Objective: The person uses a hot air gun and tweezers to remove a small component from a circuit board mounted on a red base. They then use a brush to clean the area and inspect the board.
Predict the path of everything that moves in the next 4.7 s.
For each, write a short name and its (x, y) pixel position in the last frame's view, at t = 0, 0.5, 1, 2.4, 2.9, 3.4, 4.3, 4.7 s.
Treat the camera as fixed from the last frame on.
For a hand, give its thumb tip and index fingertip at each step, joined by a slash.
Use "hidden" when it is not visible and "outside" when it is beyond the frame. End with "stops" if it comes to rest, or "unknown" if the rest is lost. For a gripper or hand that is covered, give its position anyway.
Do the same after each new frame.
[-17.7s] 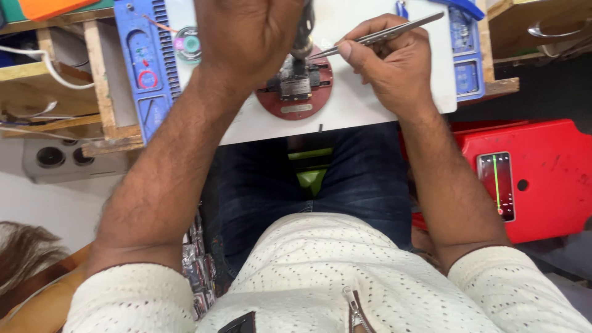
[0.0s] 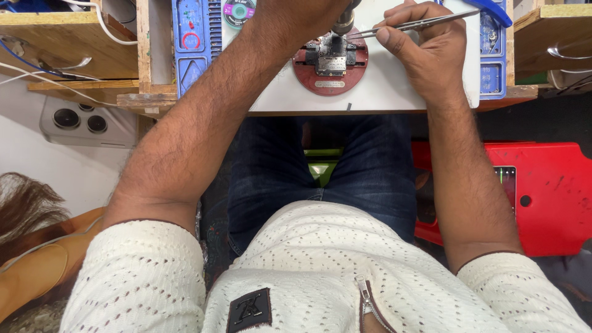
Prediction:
metal tweezers: (413, 25) (415, 24) (416, 26) (415, 27) (416, 25) (421, 23) (425, 14) (420, 16)
black hot air gun: hidden hidden outside outside (340, 2) outside outside outside
right hand: (381, 34)/(389, 25) (381, 33)/(389, 28) (382, 35)/(390, 28) (382, 35)/(391, 29) (385, 33)/(395, 24) (389, 29)/(397, 21) (392, 23)/(399, 15) (388, 26)/(396, 15)

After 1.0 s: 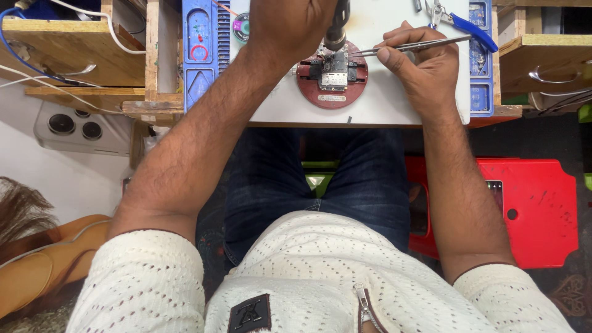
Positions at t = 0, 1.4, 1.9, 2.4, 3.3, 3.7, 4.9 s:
metal tweezers: (412, 46) (410, 47) (412, 46) (416, 44) (420, 36) (415, 38) (420, 39)
black hot air gun: (339, 15) (336, 19) (342, 22) (338, 4) outside outside outside
left hand: outside/(324, 7) outside/(321, 16) outside/(322, 19) unknown
right hand: (380, 53)/(388, 47) (380, 53)/(388, 48) (383, 52)/(392, 43) (386, 48)/(394, 41) (390, 43)/(396, 36) stops

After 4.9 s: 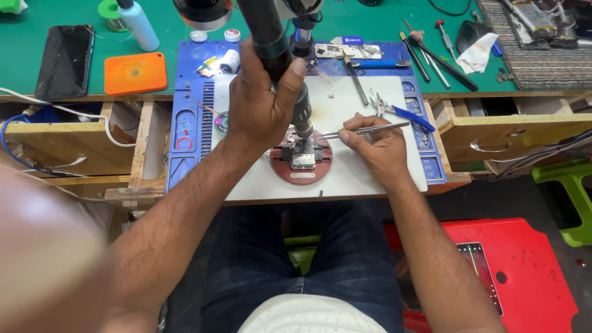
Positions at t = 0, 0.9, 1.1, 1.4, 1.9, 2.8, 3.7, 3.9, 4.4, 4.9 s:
metal tweezers: (365, 130) (359, 120) (360, 120) (359, 121) (363, 120) (360, 125) stops
black hot air gun: (289, 79) (296, 99) (302, 99) (297, 100) (297, 98) (290, 83) stops
left hand: (299, 65)/(276, 43) (296, 68)/(290, 86) (300, 70)/(293, 82) (298, 71)/(290, 87) (298, 66)/(288, 74) (296, 62)/(275, 37) stops

